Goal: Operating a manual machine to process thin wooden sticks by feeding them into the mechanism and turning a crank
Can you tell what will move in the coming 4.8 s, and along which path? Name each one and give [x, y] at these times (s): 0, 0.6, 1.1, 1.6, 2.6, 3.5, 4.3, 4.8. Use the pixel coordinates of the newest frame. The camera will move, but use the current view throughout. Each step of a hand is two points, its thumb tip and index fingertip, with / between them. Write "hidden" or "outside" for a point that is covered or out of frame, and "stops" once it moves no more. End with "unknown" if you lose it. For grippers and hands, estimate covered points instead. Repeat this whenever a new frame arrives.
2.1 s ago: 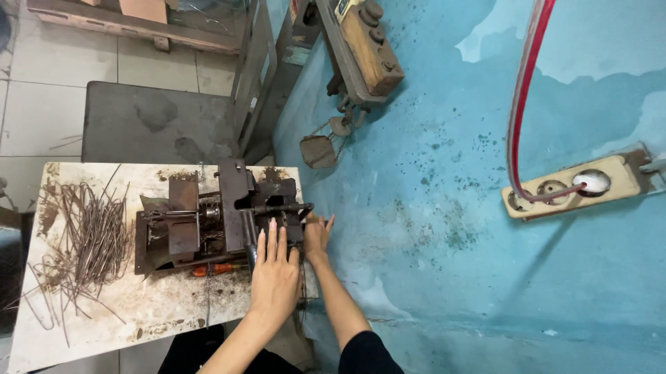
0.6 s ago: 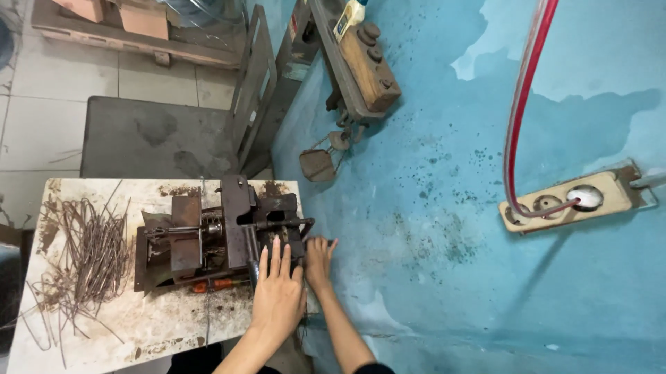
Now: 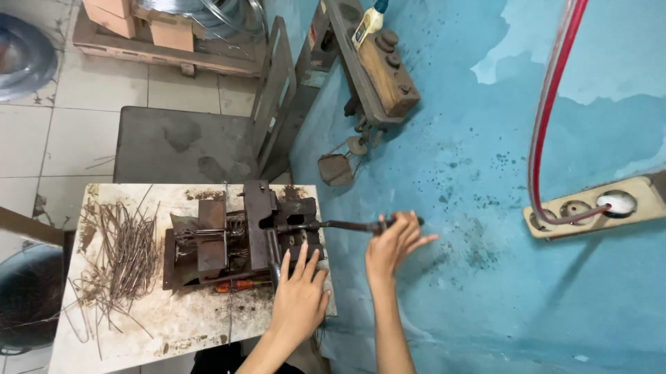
metal crank handle: [356, 225] [323, 219] [334, 258] [338, 194] [330, 231] [330, 231] [332, 233] [337, 238]
hinged metal clamp lever: [270, 233] [269, 232] [270, 233] [271, 235] [274, 239] [248, 111] [248, 117] [248, 117]
left hand: [329, 291]/[324, 274] [327, 290]/[320, 275] [328, 292]/[320, 276] [329, 289]/[322, 273] [298, 271]/[311, 265] [268, 275]/[265, 245] [293, 250]/[291, 217] [285, 249]/[287, 217]
right hand: [381, 216]/[395, 217] [328, 194]/[327, 197] [348, 283]/[348, 281] [354, 167]/[356, 155] [278, 287]/[284, 263] [251, 124]/[258, 102] [327, 214]/[317, 226] [342, 217]/[331, 225]

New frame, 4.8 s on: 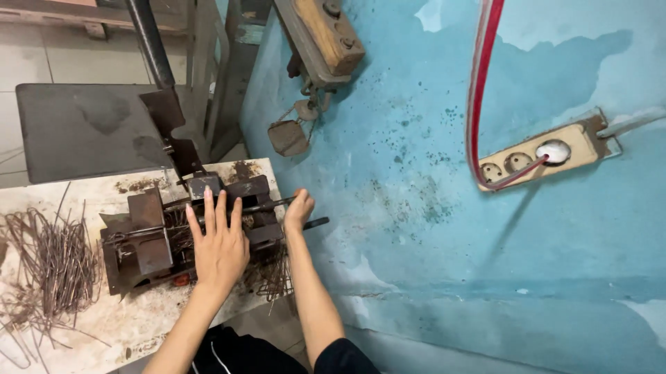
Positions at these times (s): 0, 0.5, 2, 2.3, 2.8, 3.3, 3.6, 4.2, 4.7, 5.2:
thin bent wire piece: hidden hidden hidden hidden hidden hidden [110, 291] [161, 258] [198, 232] [188, 231]
left hand: [243, 234]/[239, 201] [205, 227]/[200, 207] [160, 237]/[152, 231] [163, 245]/[162, 230] [43, 288]/[39, 277] [99, 286]/[87, 277] [94, 294]/[80, 281] [163, 249]/[142, 217] [183, 239]/[189, 224] [161, 227]/[161, 216]
right hand: [302, 188]/[292, 198] [280, 196]/[280, 193] [195, 239]/[190, 227] [197, 230]/[183, 221] [81, 294]/[69, 267] [106, 299]/[101, 290] [110, 306]/[106, 297] [165, 285]/[152, 271] [213, 243]/[214, 224] [221, 239]/[221, 233]

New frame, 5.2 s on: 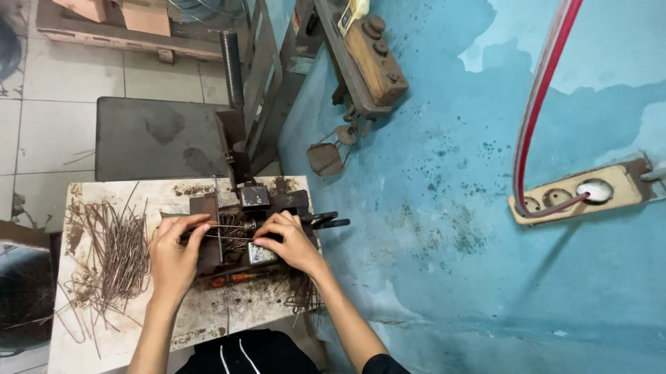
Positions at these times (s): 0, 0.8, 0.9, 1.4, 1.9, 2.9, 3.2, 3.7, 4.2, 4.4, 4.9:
metal crank handle: [326, 219] [326, 219] [326, 219] [326, 219] [326, 219] [325, 220] [325, 220] [321, 218] [312, 202] [321, 181] [317, 219]
thin bent wire piece: [229, 233] [228, 228] [228, 228] [227, 230] [224, 227] [217, 230] [218, 230] [221, 229] [222, 229] [222, 233] [214, 232]
left hand: [206, 227]/[208, 216] [207, 250]/[212, 229] [209, 250]/[212, 228] [210, 254]/[215, 226] [211, 254]/[212, 228] [223, 258]/[228, 230] [223, 257]/[228, 231] [223, 255]/[211, 219] [228, 251]/[215, 218] [220, 254]/[212, 222] [241, 214]/[212, 185]
right hand: [256, 243]/[257, 238] [248, 226]/[251, 222] [249, 227]/[251, 223] [242, 237]/[245, 237] [225, 294]/[223, 259] [332, 209]/[324, 214] [332, 209]/[323, 214] [326, 212]/[314, 208] [321, 208]/[309, 212] [319, 211]/[322, 197] [317, 210]/[318, 220]

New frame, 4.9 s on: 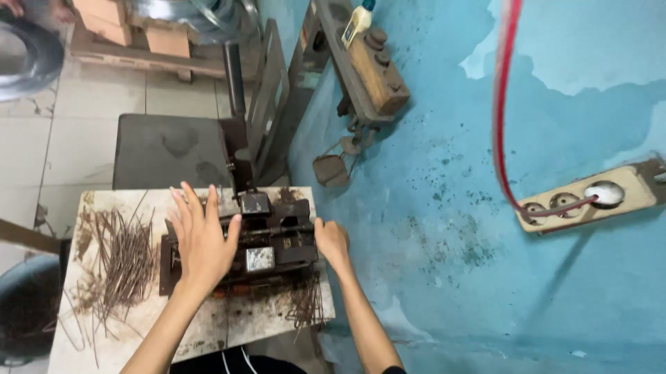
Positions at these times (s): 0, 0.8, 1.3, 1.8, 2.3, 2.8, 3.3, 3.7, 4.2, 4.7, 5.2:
metal crank handle: [319, 226] [322, 228] [320, 239] [338, 236] [318, 195] [323, 253] [345, 222] [318, 213] [336, 255] [321, 189] [322, 246]
hinged metal clamp lever: [237, 118] [269, 235] [263, 236] [259, 236] [262, 233] stops
left hand: [239, 217]/[212, 189] [314, 246]/[305, 241] [294, 355]/[299, 315] [309, 294]/[310, 262] [307, 293]/[309, 261] [309, 291]/[308, 265] [313, 291]/[310, 263] [309, 285]/[305, 257] [296, 290]/[310, 259] [320, 289]/[313, 248] [317, 285]/[311, 242]
right hand: [319, 218]/[321, 228] [340, 217]/[314, 214] [314, 264]/[320, 259] [368, 257]/[361, 239] [331, 184]/[332, 152] [336, 285]/[333, 277] [372, 205]/[386, 204] [323, 199]/[318, 192] [362, 279]/[360, 282] [342, 181]/[340, 144] [330, 275]/[331, 265]

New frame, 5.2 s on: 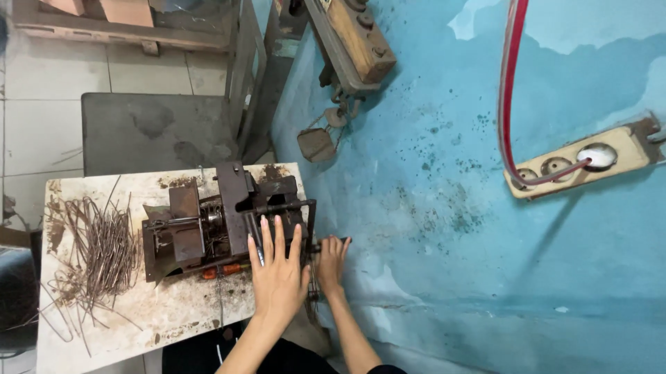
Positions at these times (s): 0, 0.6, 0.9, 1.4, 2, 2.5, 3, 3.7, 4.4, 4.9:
metal crank handle: [311, 225] [328, 190] [308, 167] [311, 221] [314, 167] [308, 216] [312, 221] [312, 221] [317, 214] [319, 210]
hinged metal clamp lever: [249, 216] [248, 217] [247, 218] [250, 223] [248, 215] [249, 221] [251, 235] [213, 92] stops
left hand: [307, 267]/[299, 225] [302, 267]/[297, 227] [304, 266]/[296, 227] [298, 262]/[289, 225] [293, 264]/[292, 227] [296, 263]/[294, 231] [184, 249]/[186, 232] [246, 266]/[230, 231] [267, 247]/[258, 218] [263, 244]/[257, 218]
right hand: [320, 254]/[321, 244] [357, 163]/[370, 158] [321, 161]/[318, 121] [317, 249]/[316, 242] [327, 139]/[330, 126] [312, 236]/[306, 213] [248, 270]/[256, 248] [219, 100]/[220, 83] [305, 187]/[301, 199] [331, 186]/[320, 198]

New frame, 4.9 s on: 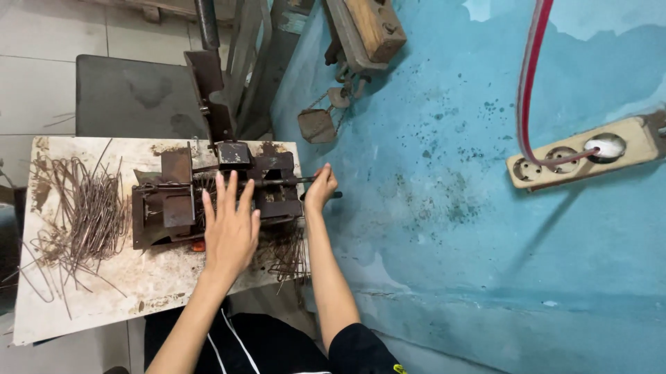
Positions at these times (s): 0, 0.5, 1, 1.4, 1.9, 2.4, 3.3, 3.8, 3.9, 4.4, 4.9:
bunch of twisted wires: hidden [207, 196] [207, 196] [215, 189] [215, 185] [215, 185] [215, 177] [217, 183] stops
left hand: [255, 210]/[252, 184] [177, 203]/[167, 180] [147, 211]/[148, 201] [193, 206]/[189, 211] [195, 191]/[193, 193] [170, 197]/[165, 190] [179, 217]/[173, 207] [197, 204]/[186, 197] [175, 235]/[162, 211] [176, 223]/[169, 201] [190, 209]/[187, 193]
right hand: [329, 163]/[317, 175] [286, 175]/[285, 171] [208, 202]/[211, 178] [207, 220]/[218, 202] [216, 206]/[208, 189] [216, 199]/[222, 201] [208, 188]/[210, 187] [208, 194]/[212, 195] [214, 201]/[218, 203] [210, 200]/[215, 203] [215, 206]/[211, 197]

